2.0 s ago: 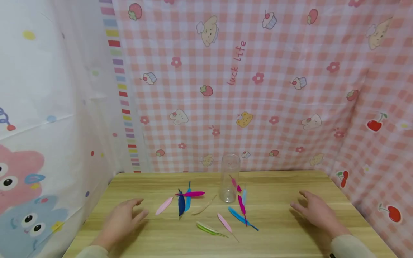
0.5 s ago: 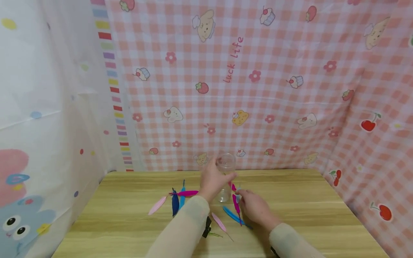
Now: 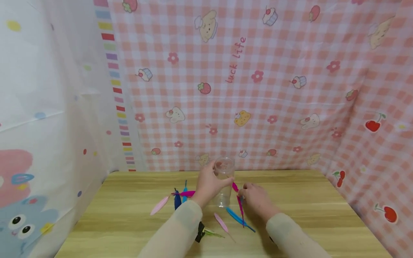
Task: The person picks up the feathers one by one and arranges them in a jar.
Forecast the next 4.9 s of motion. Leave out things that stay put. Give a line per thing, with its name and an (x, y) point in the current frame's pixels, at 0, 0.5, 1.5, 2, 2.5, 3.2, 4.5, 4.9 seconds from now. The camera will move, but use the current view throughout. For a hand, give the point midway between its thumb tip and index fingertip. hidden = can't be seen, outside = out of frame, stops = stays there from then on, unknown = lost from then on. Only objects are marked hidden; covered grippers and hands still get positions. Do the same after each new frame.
pale blue feather: (243, 195) (247, 193) (224, 156) (220, 193) stops
magenta feather: (241, 206) (241, 206) (241, 206) (241, 206) (239, 210) (242, 190) (220, 194) (220, 194)
right hand: (239, 196) (242, 189) (228, 146) (236, 162) (237, 201) (233, 179) (229, 145) (239, 172)

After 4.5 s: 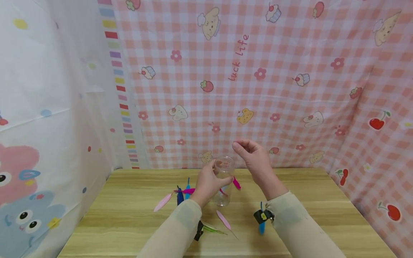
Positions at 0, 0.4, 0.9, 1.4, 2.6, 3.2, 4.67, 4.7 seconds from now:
bright blue feather: (262, 224) (262, 224) (262, 224) (260, 219) (236, 155) (219, 194) stops
right hand: (231, 143) (241, 170) (258, 224) (254, 226) (239, 147) (236, 152) (237, 182) (237, 183)

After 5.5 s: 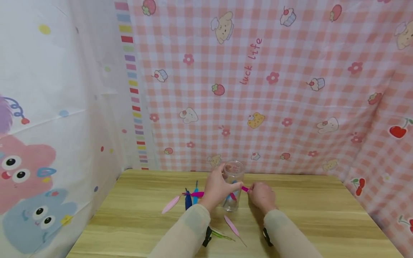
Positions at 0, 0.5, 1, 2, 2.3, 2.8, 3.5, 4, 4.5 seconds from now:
magenta feather: (244, 188) (253, 149) (237, 169) (231, 195) (231, 195) (231, 195) (231, 195) (231, 195) hidden
light pink feather: (233, 228) (233, 228) (233, 228) (231, 225) (228, 220) (237, 218) (253, 152) (232, 189) hidden
right hand: (247, 188) (260, 148) (242, 154) (229, 216) (225, 219) (236, 215) (256, 148) (244, 155) (245, 159)

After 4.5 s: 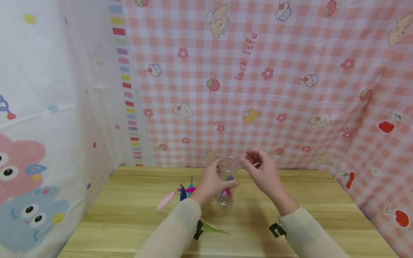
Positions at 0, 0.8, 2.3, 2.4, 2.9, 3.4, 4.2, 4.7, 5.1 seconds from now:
cream feather: hidden (211, 225) (217, 227) (217, 227) (217, 227) (219, 224) (227, 157) hidden hidden
left hand: (230, 168) (198, 213) (205, 219) (205, 218) (205, 213) (211, 213) (218, 147) (216, 151) (205, 205)
right hand: (240, 155) (223, 172) (230, 170) stops

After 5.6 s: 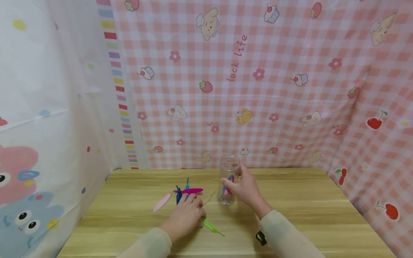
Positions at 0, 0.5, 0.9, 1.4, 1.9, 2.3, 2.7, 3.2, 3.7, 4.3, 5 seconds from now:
lime green feather: (211, 226) (210, 226) (203, 190) (208, 157) (225, 158) (230, 196) stops
tan feather: (206, 202) (206, 202) (206, 202) (206, 202) (206, 202) (206, 202) (206, 202) (202, 205) (203, 204) (201, 168) (213, 155)
left hand: (203, 218) (200, 216) (196, 187) (201, 157) (216, 147) (210, 158) (195, 202) (192, 205) (190, 201) (193, 169) (205, 154)

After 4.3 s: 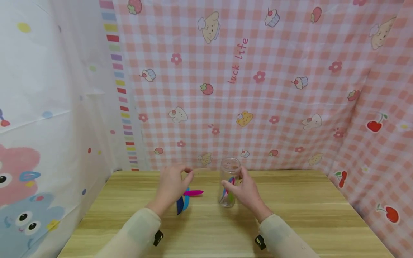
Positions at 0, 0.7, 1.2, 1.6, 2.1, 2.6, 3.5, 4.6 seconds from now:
tan feather: (202, 169) (214, 157) (221, 157) (225, 164) (228, 190) hidden hidden hidden
magenta feather: (192, 193) (192, 193) (192, 193) (192, 193) (192, 193) (196, 192) (195, 181) (228, 164)
left hand: (194, 171) (206, 156) (213, 154) (218, 155) (202, 168) (193, 197) (197, 177) (224, 150)

